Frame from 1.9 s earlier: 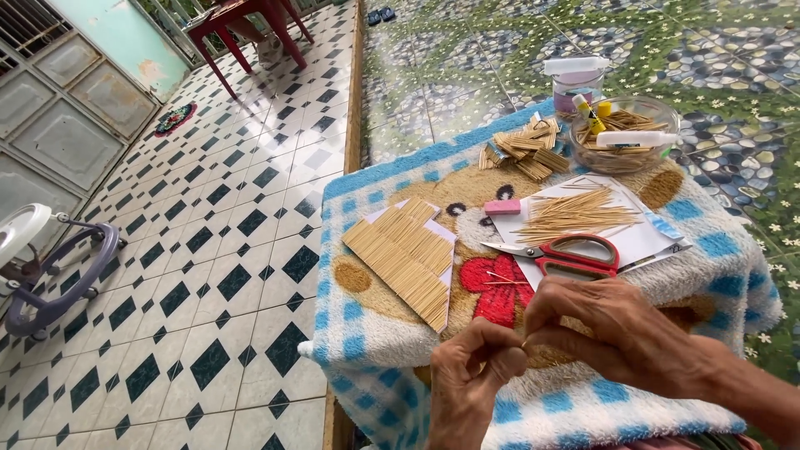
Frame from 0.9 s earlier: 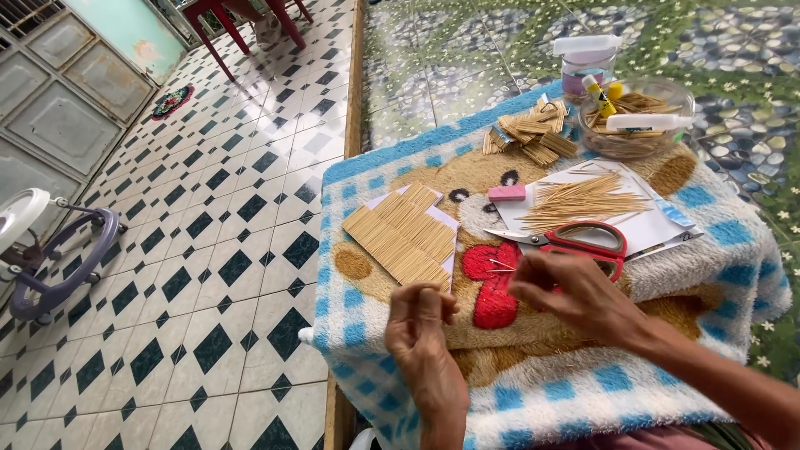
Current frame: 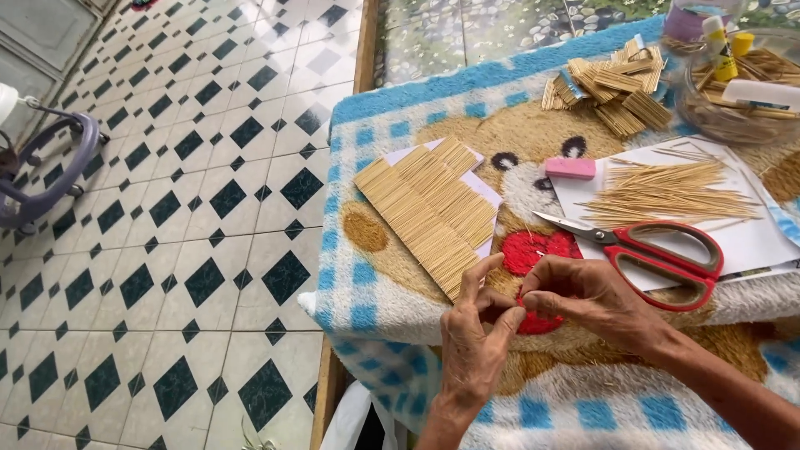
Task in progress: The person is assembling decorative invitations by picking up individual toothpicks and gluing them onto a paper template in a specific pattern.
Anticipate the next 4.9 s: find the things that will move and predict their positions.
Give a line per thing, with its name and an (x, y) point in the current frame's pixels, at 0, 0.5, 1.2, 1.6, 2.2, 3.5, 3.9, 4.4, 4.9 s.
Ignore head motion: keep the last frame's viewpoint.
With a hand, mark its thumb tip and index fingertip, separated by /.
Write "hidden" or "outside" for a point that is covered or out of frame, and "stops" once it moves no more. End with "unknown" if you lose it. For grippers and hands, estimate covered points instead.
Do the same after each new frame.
short toothpick piece: (519, 301) (502, 251) (483, 242) (483, 244) (491, 241) (479, 243) stops
left hand: (521, 308)/(498, 254) (366, 218)/(364, 209) (334, 201)/(336, 197) stops
right hand: (527, 302)/(523, 302) (513, 242)/(514, 246) (486, 231)/(491, 237) (484, 236)/(491, 241) (503, 236)/(502, 230) (498, 252)/(488, 229) (498, 255)/(488, 231) (496, 257)/(484, 232) (492, 258)/(478, 237)

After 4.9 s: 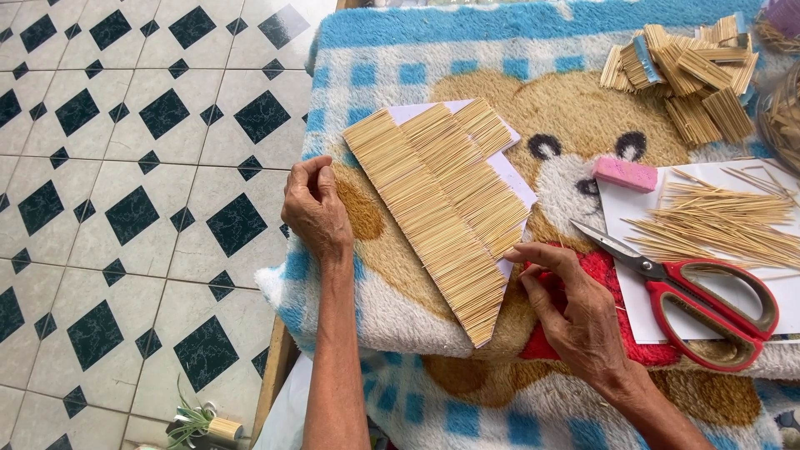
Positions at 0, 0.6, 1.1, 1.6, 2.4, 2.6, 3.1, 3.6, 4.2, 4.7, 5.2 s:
right hand: (529, 280)/(519, 252) (653, 252)/(660, 237) (746, 264)/(744, 247) (780, 185)/(774, 177) (763, 144)/(770, 169) (760, 149)/(772, 173) (767, 142)/(776, 160) (592, 283)/(597, 279) (580, 287)/(578, 288) (552, 278)/(546, 273) (537, 266)/(529, 261)

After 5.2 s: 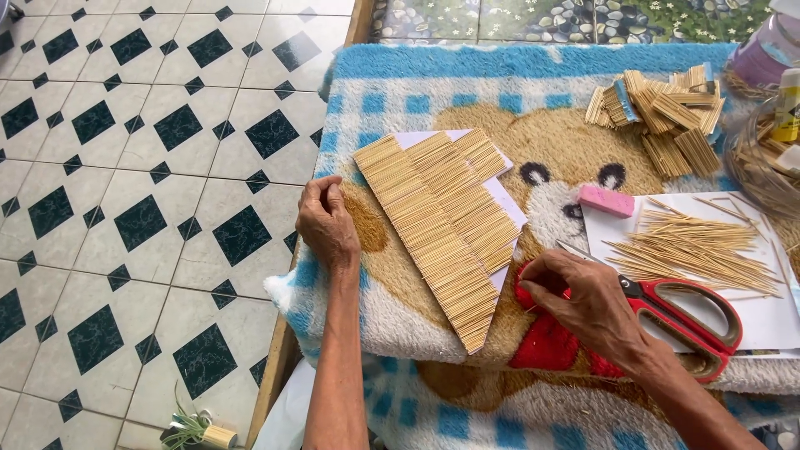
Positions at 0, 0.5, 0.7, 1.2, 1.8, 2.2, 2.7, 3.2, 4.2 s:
short toothpick piece: (531, 306) (533, 305) (533, 305) (540, 304) (518, 287) (503, 277) stops
right hand: (529, 284)/(522, 279) (558, 269)/(564, 269) (566, 269)/(567, 268) (562, 306)/(554, 297) (540, 289)/(534, 273) (517, 277)/(516, 270) (516, 274)/(523, 256) (511, 274)/(524, 256) (509, 274)/(515, 258)

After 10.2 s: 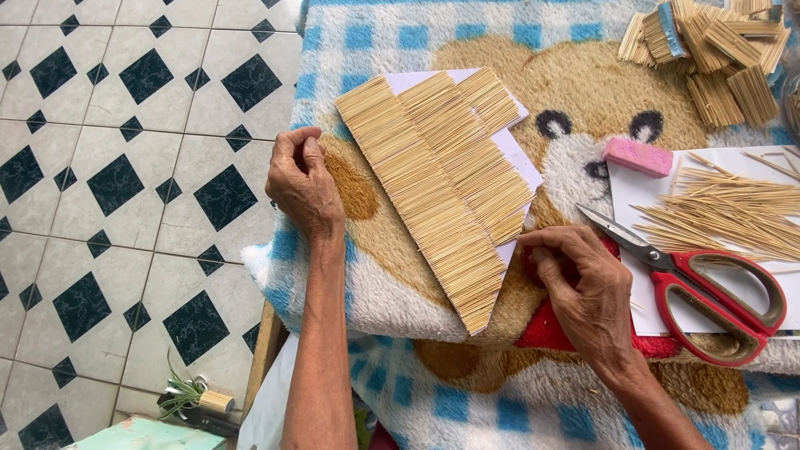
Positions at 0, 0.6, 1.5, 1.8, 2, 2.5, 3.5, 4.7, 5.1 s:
full-length toothpick: hidden hidden (607, 285) (607, 285) (610, 287) (612, 283) (568, 309) (548, 258) (545, 252)
right hand: (536, 244)/(523, 237) (537, 247)/(529, 235) (628, 218)/(627, 209) (632, 277)/(630, 265) (618, 299)/(611, 282) (619, 296)/(613, 281) (563, 312)/(561, 297) (550, 267)/(546, 255) (534, 258)/(534, 247)

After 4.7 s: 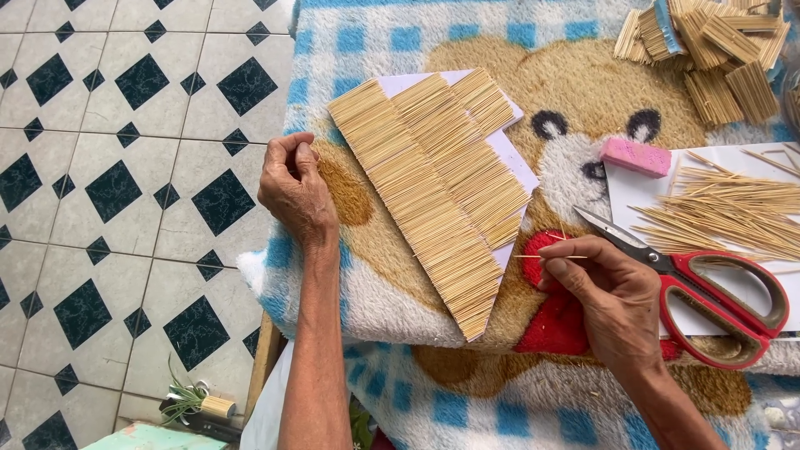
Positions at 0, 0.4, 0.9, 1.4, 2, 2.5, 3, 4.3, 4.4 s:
right hand: (553, 265)/(549, 253) (536, 256)/(536, 245) (545, 248)/(541, 241) (545, 246)/(542, 239) (547, 245)/(542, 239) (542, 246)/(537, 240) (540, 246)/(533, 242) (546, 239)/(536, 237) (545, 242)/(536, 239)

